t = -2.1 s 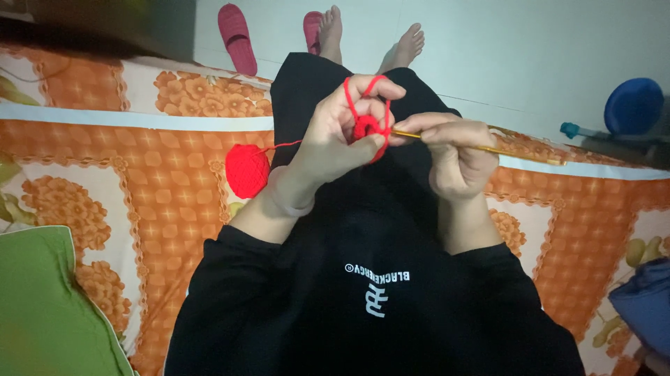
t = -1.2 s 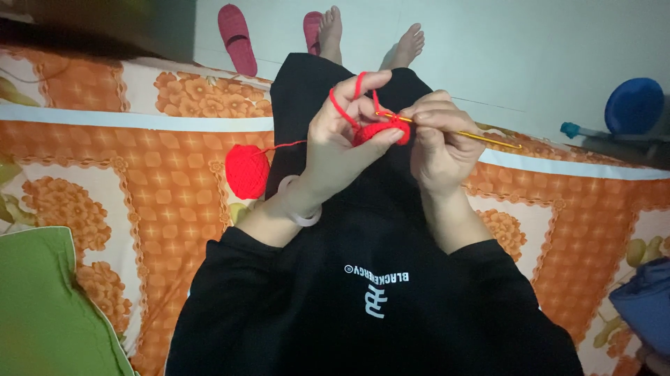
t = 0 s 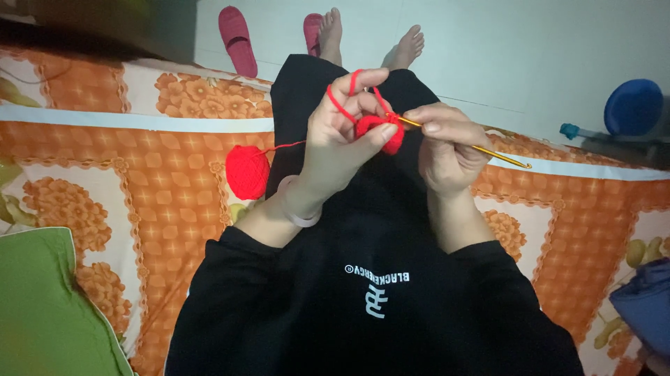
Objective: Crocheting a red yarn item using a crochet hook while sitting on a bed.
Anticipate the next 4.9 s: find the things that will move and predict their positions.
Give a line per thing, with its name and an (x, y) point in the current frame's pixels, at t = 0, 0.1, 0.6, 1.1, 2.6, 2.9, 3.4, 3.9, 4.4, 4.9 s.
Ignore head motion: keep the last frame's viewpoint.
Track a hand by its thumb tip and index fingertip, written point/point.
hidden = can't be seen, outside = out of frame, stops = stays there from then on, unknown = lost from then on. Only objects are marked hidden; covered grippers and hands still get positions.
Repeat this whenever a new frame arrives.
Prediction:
gold crochet hook: (459, 141) (458, 142) (465, 147) (473, 127) (475, 105) (474, 103) (475, 104) (483, 126) (442, 164) (411, 158)
red crocheted piece: (385, 132) (385, 132) (380, 134) (377, 146) (381, 140) (382, 146) (382, 145) (384, 135) (389, 133) (385, 120)
left hand: (392, 132)/(379, 75) (390, 131)/(378, 75) (392, 135)/(384, 79) (387, 141)/(398, 98) (386, 128)/(387, 89) (381, 124)/(386, 84) (383, 126)/(385, 87) (383, 131)/(382, 89) (383, 127)/(375, 77) (386, 125)/(363, 73)
right hand: (436, 129)/(427, 133) (438, 130)/(429, 134) (440, 132)/(428, 141) (444, 125)/(434, 133) (452, 104)/(443, 105) (453, 105)/(442, 104) (449, 109)/(440, 110) (437, 120)/(425, 123) (426, 151)/(408, 154) (390, 137)/(390, 137)

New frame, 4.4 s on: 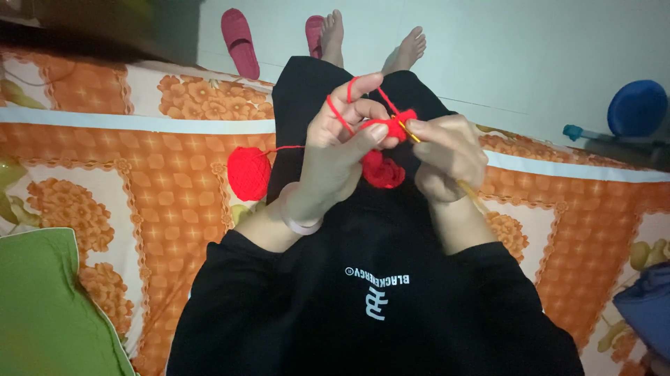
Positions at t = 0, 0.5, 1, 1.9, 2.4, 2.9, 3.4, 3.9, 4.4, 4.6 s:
gold crochet hook: (443, 165) (411, 158) (432, 161) (481, 127) (439, 118) (420, 114) (445, 117) (436, 115) (451, 129) (450, 123)
red crocheted piece: (389, 134) (386, 121) (379, 125) (373, 125) (375, 130) (375, 125) (387, 133) (395, 133) stops
left hand: (383, 128)/(376, 78) (387, 126)/(364, 74) (394, 128)/(380, 87) (386, 130)/(384, 89) (388, 132)/(386, 87) (394, 125)/(398, 92) (399, 136)/(404, 101) (399, 132)/(373, 52) (395, 131)/(367, 59) (396, 133)/(372, 64)
right hand: (426, 152)/(409, 155) (391, 138)/(390, 138) (407, 136)/(396, 128) (446, 120)/(430, 122) (422, 119)/(417, 116) (420, 116)/(413, 111) (416, 121)/(415, 119) (430, 120)/(423, 115) (433, 127)/(429, 124) (434, 124)/(429, 120)

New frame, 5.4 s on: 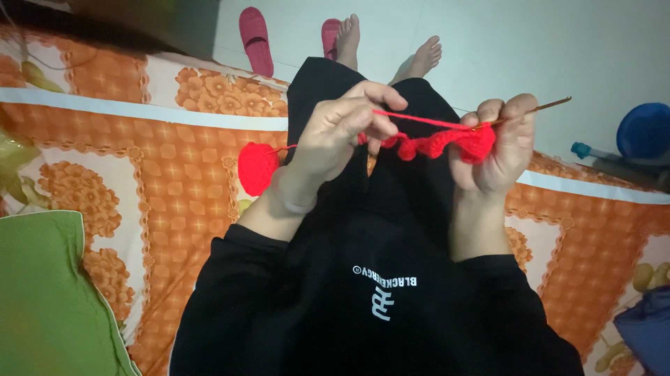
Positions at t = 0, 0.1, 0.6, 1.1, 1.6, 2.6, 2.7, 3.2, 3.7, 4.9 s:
gold crochet hook: (518, 114) (512, 115) (510, 124) (507, 126) (482, 138) (455, 122) (460, 123) (456, 163) (457, 149) (457, 134)
red crocheted piece: (442, 143) (439, 142) (439, 162) (426, 154) (404, 137) (401, 129) (402, 129) (405, 129) (411, 124) (400, 119)
left hand: (368, 111)/(395, 130) (360, 103)/(397, 107) (411, 132)/(406, 135) (434, 166)/(434, 98) (424, 141)/(411, 80) (409, 135)/(398, 78) (414, 134)/(401, 77) (414, 136)/(397, 85) (416, 125)/(385, 69) (407, 120)/(394, 72)
right hand: (515, 120)/(509, 117) (505, 124)/(499, 123) (500, 135)/(496, 134) (484, 133)/(481, 135) (454, 134)/(456, 134) (447, 121)/(446, 117) (446, 122)/(446, 120) (426, 138)/(443, 143) (436, 122)/(446, 135) (437, 130)/(449, 128)

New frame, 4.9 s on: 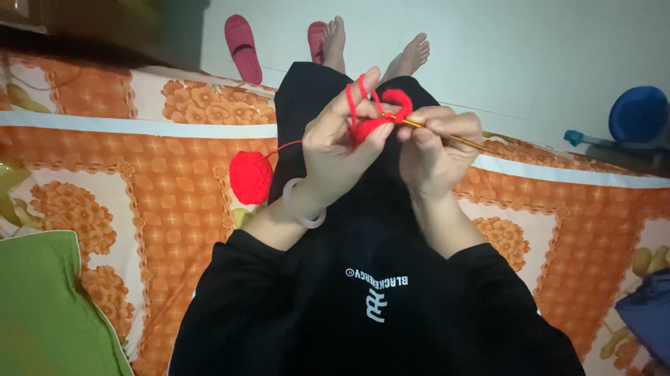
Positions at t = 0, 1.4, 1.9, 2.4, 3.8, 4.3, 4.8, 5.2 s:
gold crochet hook: (440, 133) (465, 152) (465, 135) (454, 164) (462, 147) (445, 139) (438, 130) (445, 136)
red crocheted piece: (381, 121) (369, 132) (368, 141) (369, 135) (372, 141) (372, 140) (380, 133) (383, 124)
left hand: (388, 121)/(371, 75) (385, 142)/(384, 81) (380, 145)/(396, 89) (383, 138)/(380, 78) (392, 147)/(385, 87) (391, 132)/(371, 80) (392, 135)/(362, 81) (392, 131)/(375, 99)
right hand: (419, 130)/(431, 128) (427, 135)/(429, 142) (429, 135)/(433, 134) (421, 143)/(419, 153) (433, 137)/(433, 138) (420, 135)/(421, 130) (421, 129)/(427, 127) (419, 125)/(427, 125)

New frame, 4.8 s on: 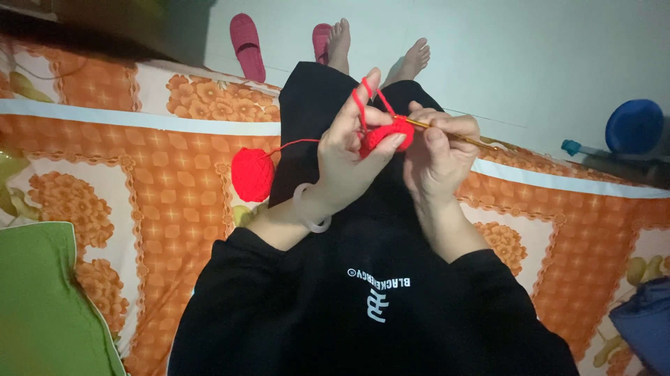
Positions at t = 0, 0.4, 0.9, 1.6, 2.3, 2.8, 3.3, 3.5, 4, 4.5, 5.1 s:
gold crochet hook: (445, 132) (452, 137) (453, 142) (457, 142) (459, 130) (456, 129) (451, 140) (451, 143) (437, 149) (448, 152) (456, 133)
red crocheted piece: (388, 132) (390, 124) (386, 128) (399, 125) (404, 137) (402, 136) (390, 134) (392, 132) (387, 129) (394, 132) (405, 132)
left hand: (400, 134)/(373, 80) (399, 131)/(384, 98) (399, 126)/(366, 78) (387, 129)/(385, 110) (386, 124)/(383, 107) (393, 131)/(386, 100) (403, 135)/(383, 84) (406, 133)/(383, 82) (403, 132)/(380, 81) (406, 135)/(394, 99) (403, 136)/(387, 94)
right hand: (428, 130)/(434, 128) (426, 125)/(435, 126) (426, 129)/(436, 130) (430, 130)/(435, 129) (434, 126)/(435, 121) (432, 127)/(434, 122) (424, 133)/(429, 128) (424, 133)/(430, 128) (412, 137)/(424, 138) (418, 136)/(420, 132) (429, 126)/(429, 117)

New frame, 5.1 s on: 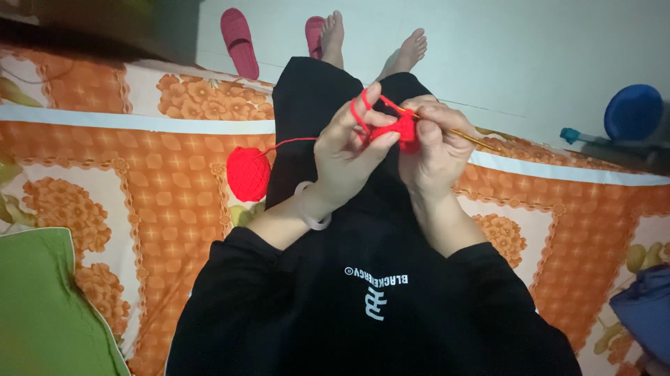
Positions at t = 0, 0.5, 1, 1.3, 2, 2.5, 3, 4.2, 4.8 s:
gold crochet hook: (450, 129) (448, 142) (456, 131) (460, 126) (457, 128) (465, 125) (451, 133) (446, 134) (428, 155)
red crocheted piece: (398, 129) (395, 137) (406, 132) (405, 131) (398, 132) (410, 133) (403, 139) (402, 136) (387, 146)
left hand: (396, 134)/(377, 92) (391, 141)/(375, 92) (390, 157)/(386, 142) (382, 131)/(361, 129) (372, 123)/(360, 136) (375, 146)/(368, 151) (393, 143)/(383, 96) (395, 134)/(376, 84) (379, 125)/(369, 74)
right hand: (422, 123)/(422, 113) (422, 134)/(418, 129) (433, 123)/(427, 116) (439, 118)/(434, 115) (436, 119)/(428, 117) (449, 120)/(441, 119) (430, 129)/(425, 124) (430, 129)/(423, 117) (403, 137)/(399, 136)

